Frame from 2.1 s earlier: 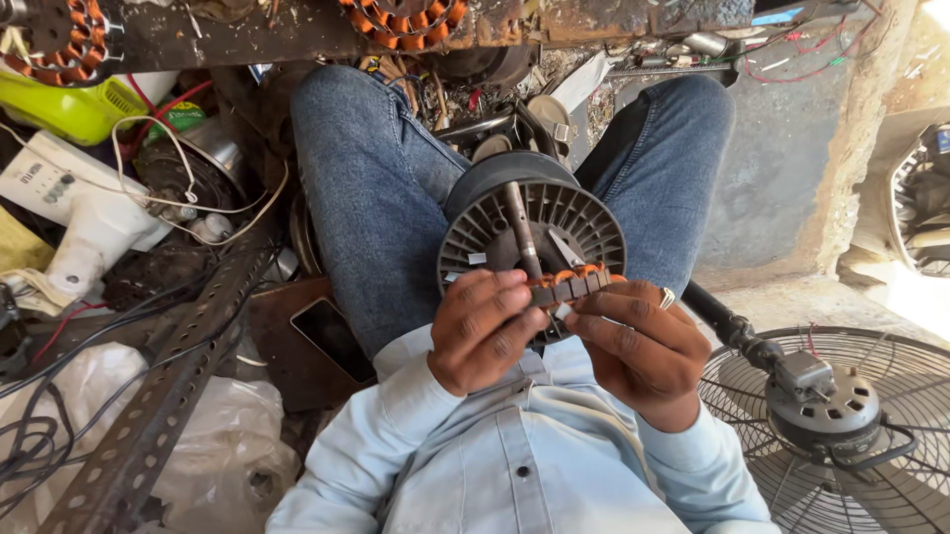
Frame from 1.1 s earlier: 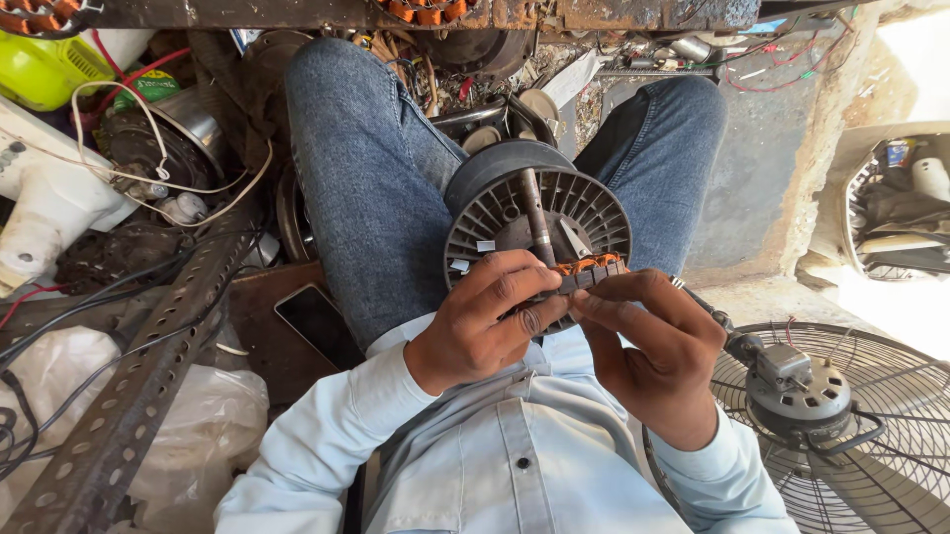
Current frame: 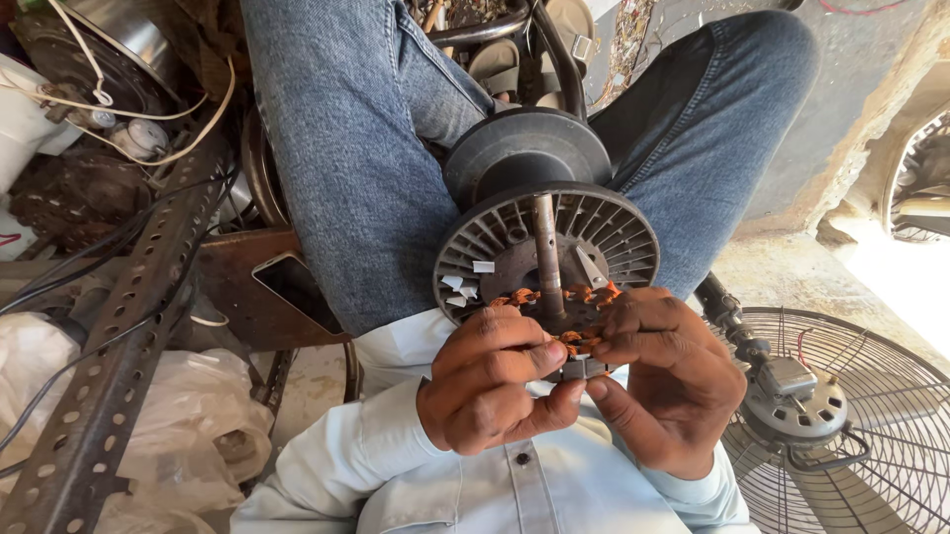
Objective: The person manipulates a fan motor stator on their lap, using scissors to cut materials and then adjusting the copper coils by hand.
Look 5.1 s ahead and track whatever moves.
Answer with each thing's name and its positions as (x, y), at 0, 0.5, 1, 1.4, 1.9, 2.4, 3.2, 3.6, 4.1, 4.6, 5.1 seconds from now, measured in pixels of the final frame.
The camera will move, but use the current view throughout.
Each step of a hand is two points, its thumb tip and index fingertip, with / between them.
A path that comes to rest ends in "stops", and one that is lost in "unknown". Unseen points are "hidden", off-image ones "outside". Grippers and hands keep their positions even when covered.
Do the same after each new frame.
fan stator with copper coils and shaft: (555, 326) (560, 350) (564, 307) (564, 307) (564, 307) (564, 307) (562, 319) (561, 316) (569, 319) stops
small white insulation paper piece: (456, 301) (456, 301) (456, 301) (462, 309) (471, 319) (517, 398) (616, 367) (589, 374) (601, 372) stops
left hand: (587, 386)/(528, 393) (558, 406)/(554, 391) (459, 320)/(450, 306) (471, 308)/(466, 296) (469, 330)/(462, 317) (473, 399)/(473, 384) (565, 359)/(566, 378) (547, 347)/(566, 372) (554, 349)/(571, 374) (555, 357)/(573, 368) (559, 364)/(577, 375)
right hand: (591, 382)/(608, 353) (592, 397)/(634, 364) (690, 412)/(714, 397) (650, 406)/(669, 395) (603, 400)/(615, 391) (528, 414)/(544, 400) (629, 375)/(646, 389) (610, 381)/(616, 395) (608, 380)/(616, 390) (596, 378)/(608, 387) (605, 378)/(610, 384)

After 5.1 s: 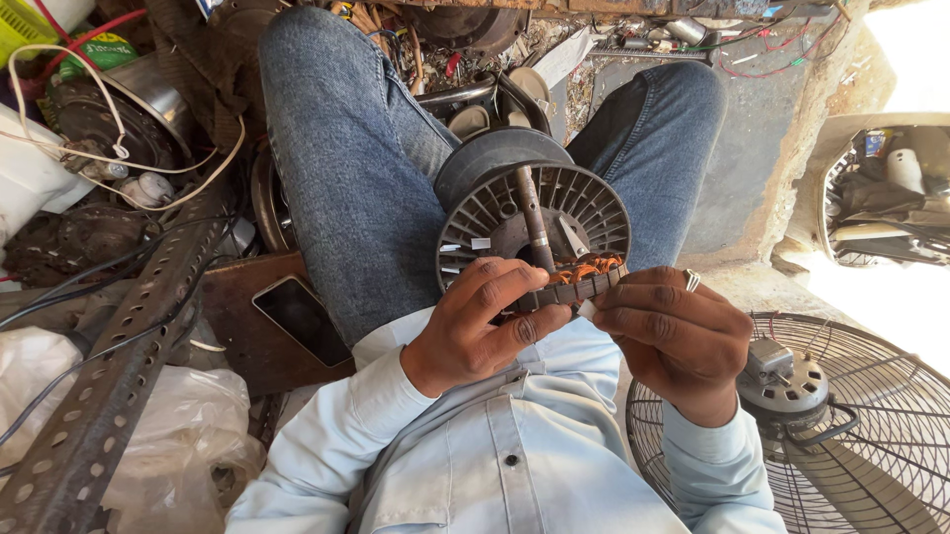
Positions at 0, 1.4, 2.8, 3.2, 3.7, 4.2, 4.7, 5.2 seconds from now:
fan stator with copper coils and shaft: (557, 286) (559, 289) (558, 289) (558, 289) (558, 289) (561, 276) (545, 277) (528, 294)
small white insulation paper piece: (448, 246) (448, 246) (448, 246) (496, 264) (555, 286) (615, 308) (604, 230) (593, 323)
left hand: (553, 319)/(570, 313) (562, 332)/(539, 258) (431, 253)/(421, 240) (449, 261)/(446, 250) (538, 364)/(533, 357) (594, 313)/(600, 295) (569, 348)/(567, 351) (536, 325)/(526, 297)
right hand: (596, 312)/(600, 308) (580, 323)/(598, 291) (664, 304)/(687, 267) (637, 332)/(652, 325) (539, 378)/(561, 362) (628, 298)/(661, 306) (623, 244)/(662, 228) (620, 344)/(635, 349)

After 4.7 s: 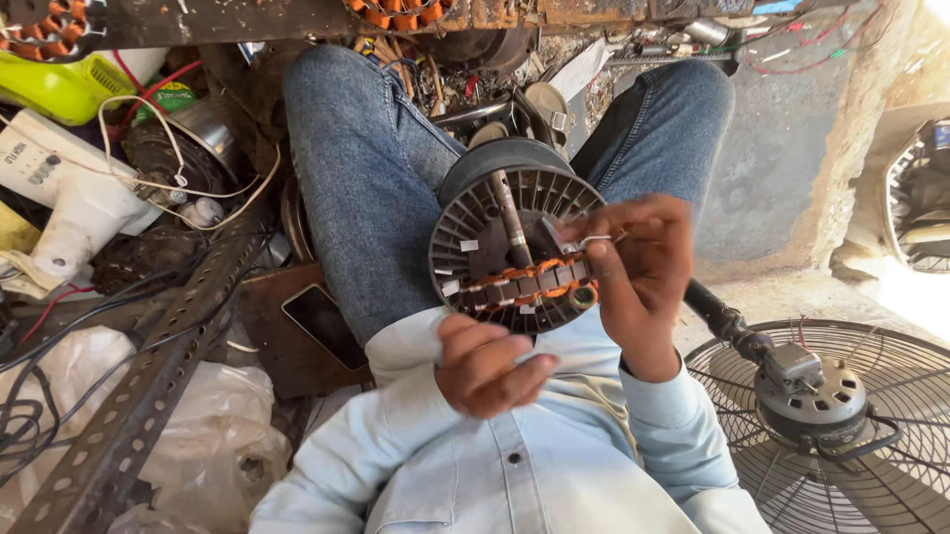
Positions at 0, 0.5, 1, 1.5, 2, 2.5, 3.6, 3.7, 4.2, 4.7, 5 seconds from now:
fan stator with copper coils and shaft: (527, 283) (511, 300) (560, 303) (557, 302) (553, 298) (553, 297) (554, 294) (555, 293) (542, 304) (537, 273) (540, 277)
small white insulation paper piece: (594, 240) (586, 340) (599, 320) (593, 319) (581, 314) (582, 310) (572, 298) (574, 295) (564, 333) hidden hidden
left hand: (555, 354)/(545, 353) (517, 330)/(496, 298) (556, 331)/(541, 299) (558, 335)/(549, 300) (554, 326)/(548, 296) (556, 320)/(546, 299) (560, 316)/(543, 293) (564, 317)/(545, 296) (558, 343)/(538, 308) (560, 314)/(537, 303) (562, 319)/(536, 306)
right hand: (600, 249)/(635, 232) (599, 347)/(610, 351) (616, 322)/(625, 332) (600, 318)/(609, 329) (593, 325)/(596, 329) (592, 325)/(596, 327) (581, 314)/(578, 318) (579, 313)/(577, 314) (569, 342)/(587, 321) (574, 324)/(633, 325) (573, 326)/(628, 319)

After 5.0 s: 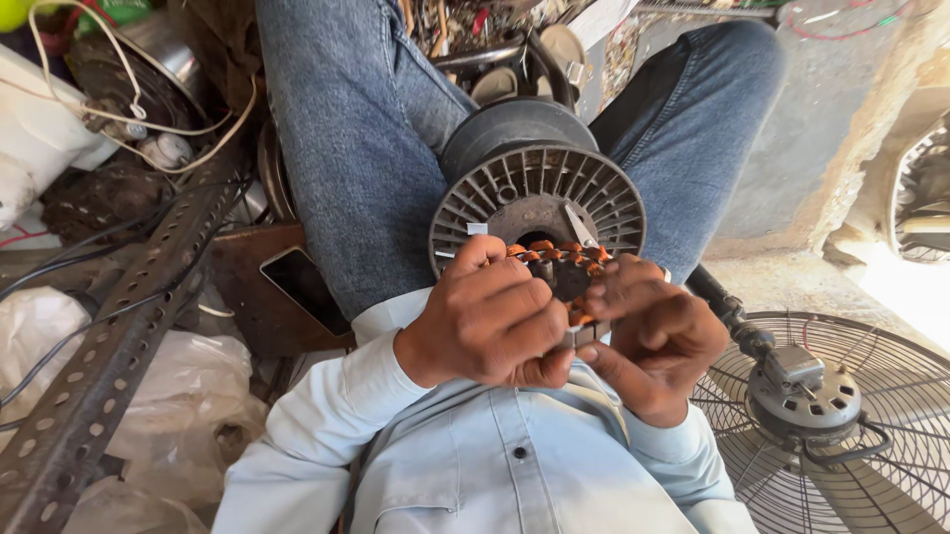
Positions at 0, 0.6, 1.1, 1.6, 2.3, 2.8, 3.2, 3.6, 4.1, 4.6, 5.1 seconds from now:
fan stator with copper coils and shaft: (555, 289) (564, 315) (568, 312) (567, 335) (590, 314) (590, 314) (563, 342) (600, 347) (589, 337) (581, 338) (576, 328)
small white insulation paper piece: (477, 228) (477, 228) (489, 233) (501, 237) (578, 262) (639, 281) (630, 307) (620, 335) (602, 332) (593, 328) (592, 321)
left hand: (577, 341)/(548, 321) (569, 368)/(564, 359) (571, 298)/(551, 239) (496, 251)/(497, 232) (558, 392)/(553, 379) (604, 361)/(601, 355) (554, 330)/(551, 315) (594, 335)/(599, 313) (595, 338)/(593, 306) (570, 342)/(590, 307) (574, 334)/(570, 304)
right hand: (587, 347)/(648, 343) (573, 352)/(596, 327) (574, 331)/(563, 280) (695, 345)/(662, 277) (565, 399)/(577, 406) (645, 292)/(654, 288) (597, 367)/(610, 373) (626, 336)/(642, 352) (604, 337)/(616, 344) (598, 338)/(608, 341) (603, 327)/(606, 337)

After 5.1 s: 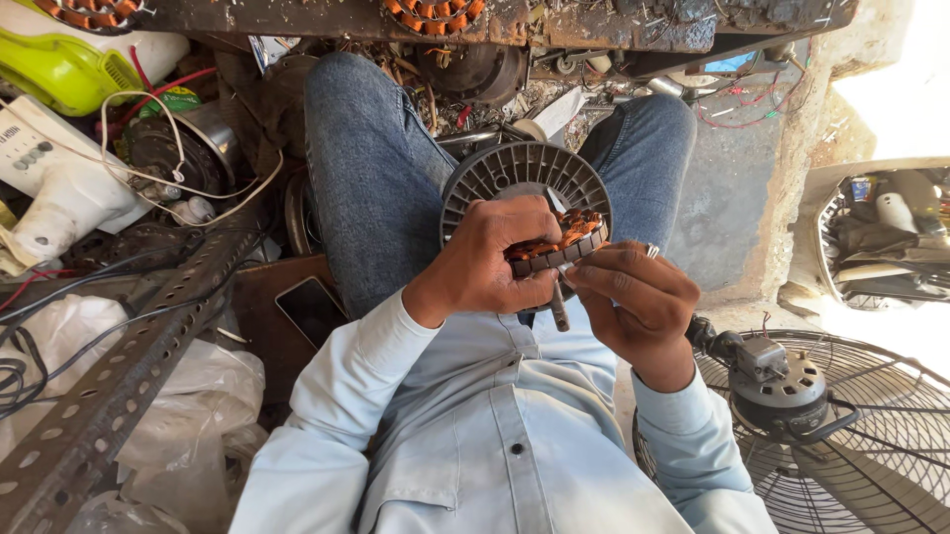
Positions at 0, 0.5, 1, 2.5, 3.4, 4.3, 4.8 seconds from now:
small white insulation paper piece: (531, 297) (531, 297) (531, 297) (531, 297) (531, 297) (566, 280) (591, 268)
left hand: (549, 275)/(542, 247) (548, 275)/(543, 247) (547, 286)/(543, 250) (555, 280)/(557, 253) (549, 258)/(531, 225) (488, 183)/(502, 159) (527, 262)/(516, 238)
right hand: (573, 272)/(575, 270) (570, 271)/(571, 269) (562, 292)/(576, 254) (563, 283)/(585, 261) (565, 248)/(559, 219) (533, 304)/(532, 295) (598, 264)/(604, 258)

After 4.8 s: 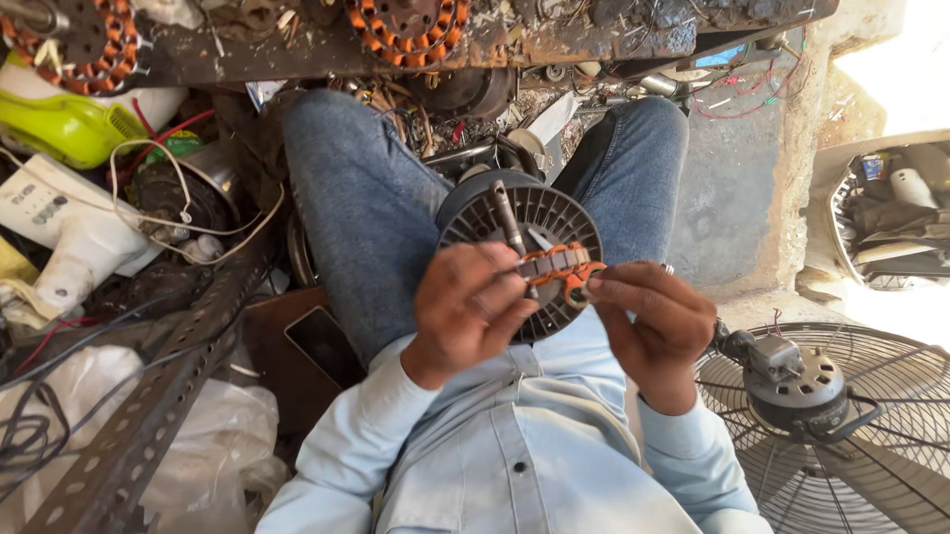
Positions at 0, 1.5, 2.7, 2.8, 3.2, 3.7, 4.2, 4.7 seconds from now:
fan stator with copper coils and shaft: (531, 271) (539, 274) (543, 275) (540, 273) (531, 286) stops
small white insulation paper piece: (588, 292) (562, 264) (564, 265) (562, 266) (553, 269) (540, 245) hidden hidden
left hand: (523, 292)/(510, 270) (543, 295)/(546, 278) (541, 294)/(552, 276) (545, 295)/(548, 263) (552, 292)/(507, 234) (551, 290)/(507, 251) (554, 298)/(520, 269) (548, 267)/(526, 239)
right hand: (594, 287)/(599, 284) (570, 282)/(575, 274) (571, 281)/(567, 272) (565, 287)/(568, 275) (564, 296)/(576, 279) (559, 290)/(570, 277) (559, 279)/(576, 276) (559, 280)/(580, 284)

